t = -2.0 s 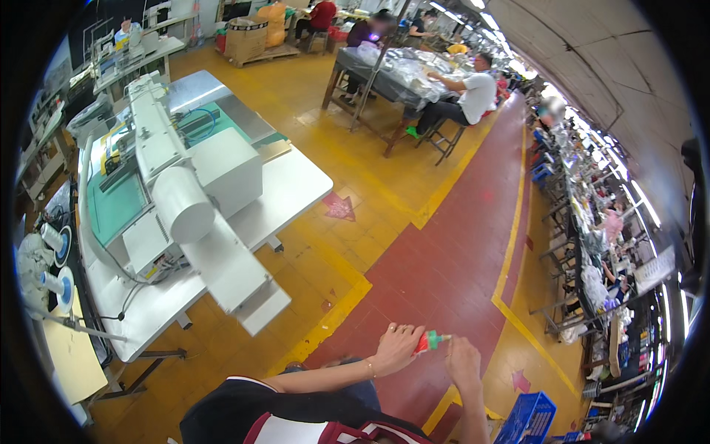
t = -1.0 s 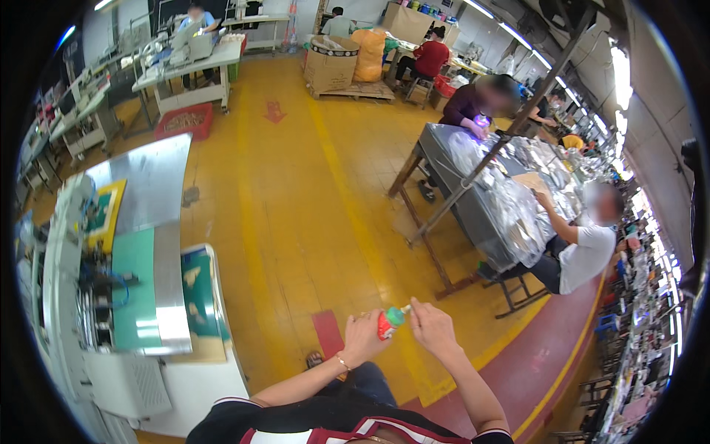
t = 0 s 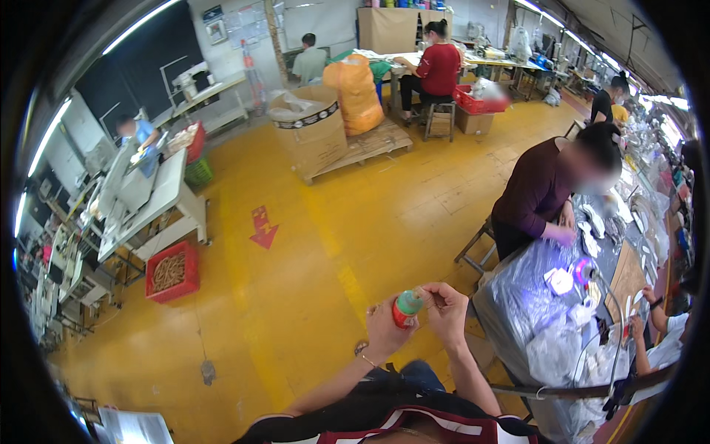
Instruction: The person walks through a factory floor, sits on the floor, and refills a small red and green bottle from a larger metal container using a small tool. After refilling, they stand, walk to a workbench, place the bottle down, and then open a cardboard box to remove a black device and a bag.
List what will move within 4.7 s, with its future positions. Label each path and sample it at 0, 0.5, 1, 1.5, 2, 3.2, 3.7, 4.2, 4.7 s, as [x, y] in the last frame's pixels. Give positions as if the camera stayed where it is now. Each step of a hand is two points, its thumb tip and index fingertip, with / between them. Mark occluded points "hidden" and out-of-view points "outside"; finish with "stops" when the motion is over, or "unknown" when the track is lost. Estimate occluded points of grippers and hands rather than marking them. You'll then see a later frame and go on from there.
small glue bottle with red label and green cap: [406, 307] [439, 171] [460, 110] [511, 100] [533, 96] [588, 114] [605, 129] [621, 149] [621, 149]
left hand: [416, 318]/[402, 298] [441, 185]/[439, 166] [465, 123]/[462, 112] [510, 107]/[513, 103] [531, 102]/[534, 99] [585, 115]/[590, 118] [603, 130]/[606, 132] [620, 150]/[623, 151] [620, 149]/[624, 151]
right hand: [424, 293]/[425, 291] [451, 146]/[449, 150] [461, 101]/[463, 102] [515, 96]/[520, 99] [537, 92]/[538, 95] [589, 111]/[588, 113] [606, 128]/[604, 127] [621, 151]/[621, 153] [633, 165]/[633, 166]

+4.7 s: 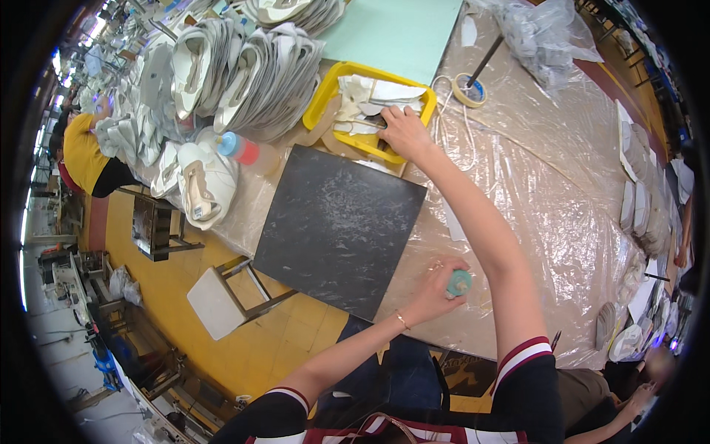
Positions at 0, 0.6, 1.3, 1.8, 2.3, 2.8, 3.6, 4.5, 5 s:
small glue bottle with red label and green cap: [456, 283] [460, 287] [469, 267] [477, 269] [485, 265] [485, 253] [479, 258] [486, 257] [475, 253]
black thread snips with yellow-green handle: [377, 119] [398, 96] [497, 282] [503, 273] [521, 267] [512, 276] [504, 270] [505, 270] [501, 277]
left hand: [463, 295]/[464, 268] [469, 298]/[469, 269] [479, 274]/[490, 256] [489, 280]/[498, 259] [499, 274]/[505, 253] [492, 264]/[500, 234] [495, 259]/[502, 247] [500, 253]/[501, 253] [495, 254]/[496, 252]
right hand: [390, 136]/[386, 135] [406, 94]/[402, 97] [486, 290]/[502, 269] [495, 276]/[507, 261] [516, 272]/[515, 262] [497, 260]/[508, 251] [499, 270]/[507, 263] [502, 273]/[512, 265] [497, 274]/[505, 270]

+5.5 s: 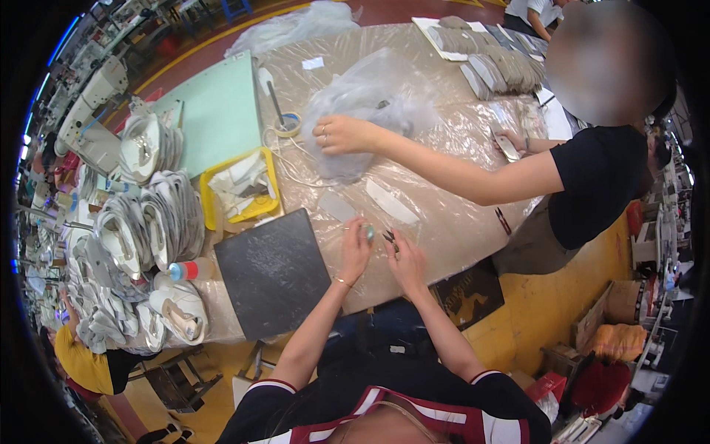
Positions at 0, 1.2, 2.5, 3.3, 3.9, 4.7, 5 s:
small glue bottle with red label and green cap: [365, 234] [346, 273] [340, 261] [312, 257] [245, 187] [243, 225] [243, 225]
black thread snips with yellow-green handle: [392, 240] [395, 232] [403, 232] [385, 244] [419, 300] [420, 274] [424, 231]
left hand: [366, 229]/[366, 224] [360, 275]/[336, 262] [359, 266]/[339, 256] [330, 258]/[306, 244] [263, 196]/[248, 185] [273, 227]/[251, 217] [400, 246]/[404, 240]
right hand: [388, 243]/[394, 231] [393, 236]/[395, 226] [389, 234]/[395, 231] [366, 247]/[368, 248] [408, 294]/[412, 293] [409, 273]/[415, 270] [415, 223]/[406, 246]

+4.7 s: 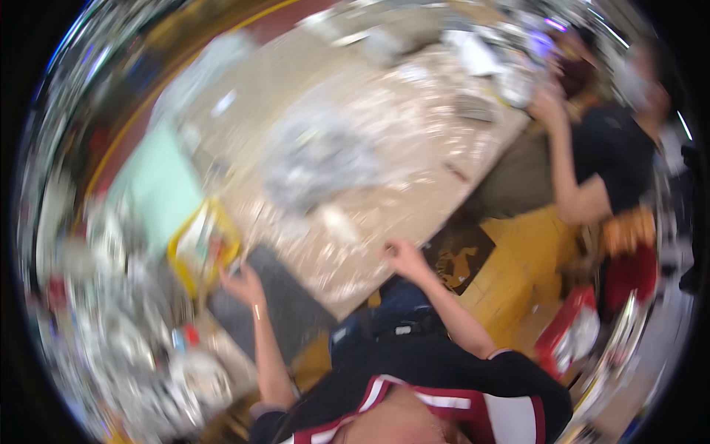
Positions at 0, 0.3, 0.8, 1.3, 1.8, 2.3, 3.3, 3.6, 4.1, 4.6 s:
black thread snips with yellow-green handle: [392, 250] [371, 210] [379, 196] [361, 162] [351, 172] [406, 176] [387, 149] [383, 143] [387, 163] [403, 157]
bundle of grey-white fabric shoe pieces: hidden hidden hidden hidden [336, 170] [363, 188] [355, 158] [364, 160] [364, 189] [381, 171]
clear plastic bag of fabric pieces: [319, 153] [319, 153] [317, 169] [302, 170] [306, 165] [301, 172] stops
left hand: [242, 261]/[220, 260] [355, 233]/[360, 225] [380, 225]/[381, 224] [356, 300]/[358, 302] [363, 307]/[363, 306] [360, 269]/[356, 259] [420, 280]/[418, 278] [420, 274]/[421, 273] [397, 294]/[399, 293] [388, 304]/[390, 305]
right hand: [380, 253]/[385, 248] [356, 207]/[360, 231] [369, 190]/[374, 197] [355, 168]/[358, 162] [343, 176]/[354, 153] [392, 190]/[376, 180] [381, 165]/[363, 162] [387, 154]/[374, 153] [382, 177]/[373, 171] [401, 167]/[386, 159]

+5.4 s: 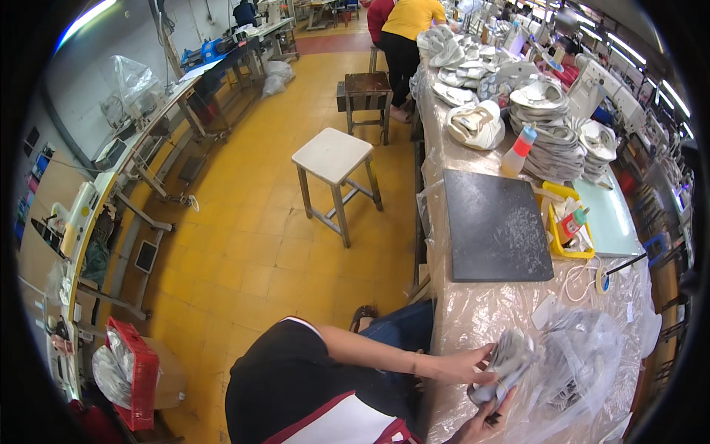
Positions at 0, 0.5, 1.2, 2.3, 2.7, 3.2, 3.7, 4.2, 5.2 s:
black thread snips with yellow-green handle: [493, 418] [488, 407] [491, 390] [473, 431] [468, 428] [463, 422] [475, 434] [481, 436] [481, 436]
bundle of grey-white fabric shoe pieces: [505, 366] [498, 355] [504, 347] [476, 372] [460, 345] [455, 352] [479, 380] stops
left hand: [493, 377]/[501, 345] [507, 368]/[504, 345] [513, 351]/[507, 353] [470, 356]/[494, 362] [459, 351]/[474, 344] [449, 358]/[462, 341] [458, 390]/[495, 346] [459, 317]/[463, 296] [451, 299]/[457, 304]
right hand: [494, 388]/[505, 381] [489, 389]/[491, 380] [491, 377]/[496, 373] [480, 416]/[466, 417] [468, 416]/[465, 420] [460, 413]/[471, 418] [468, 416]/[479, 425] [436, 421]/[458, 436] [437, 424]/[456, 440]

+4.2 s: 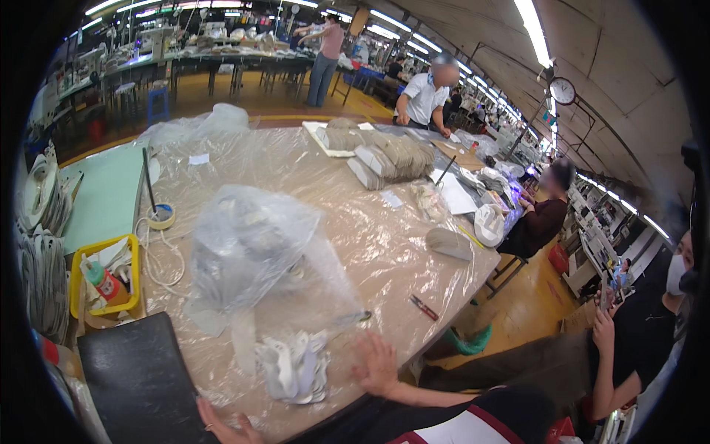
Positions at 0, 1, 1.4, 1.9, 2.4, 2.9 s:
left hand: [234, 400]/[210, 399] [223, 428]/[223, 413] unknown
right hand: [349, 366]/[357, 336] [352, 361]/[361, 334] [319, 402]/[352, 376] unknown

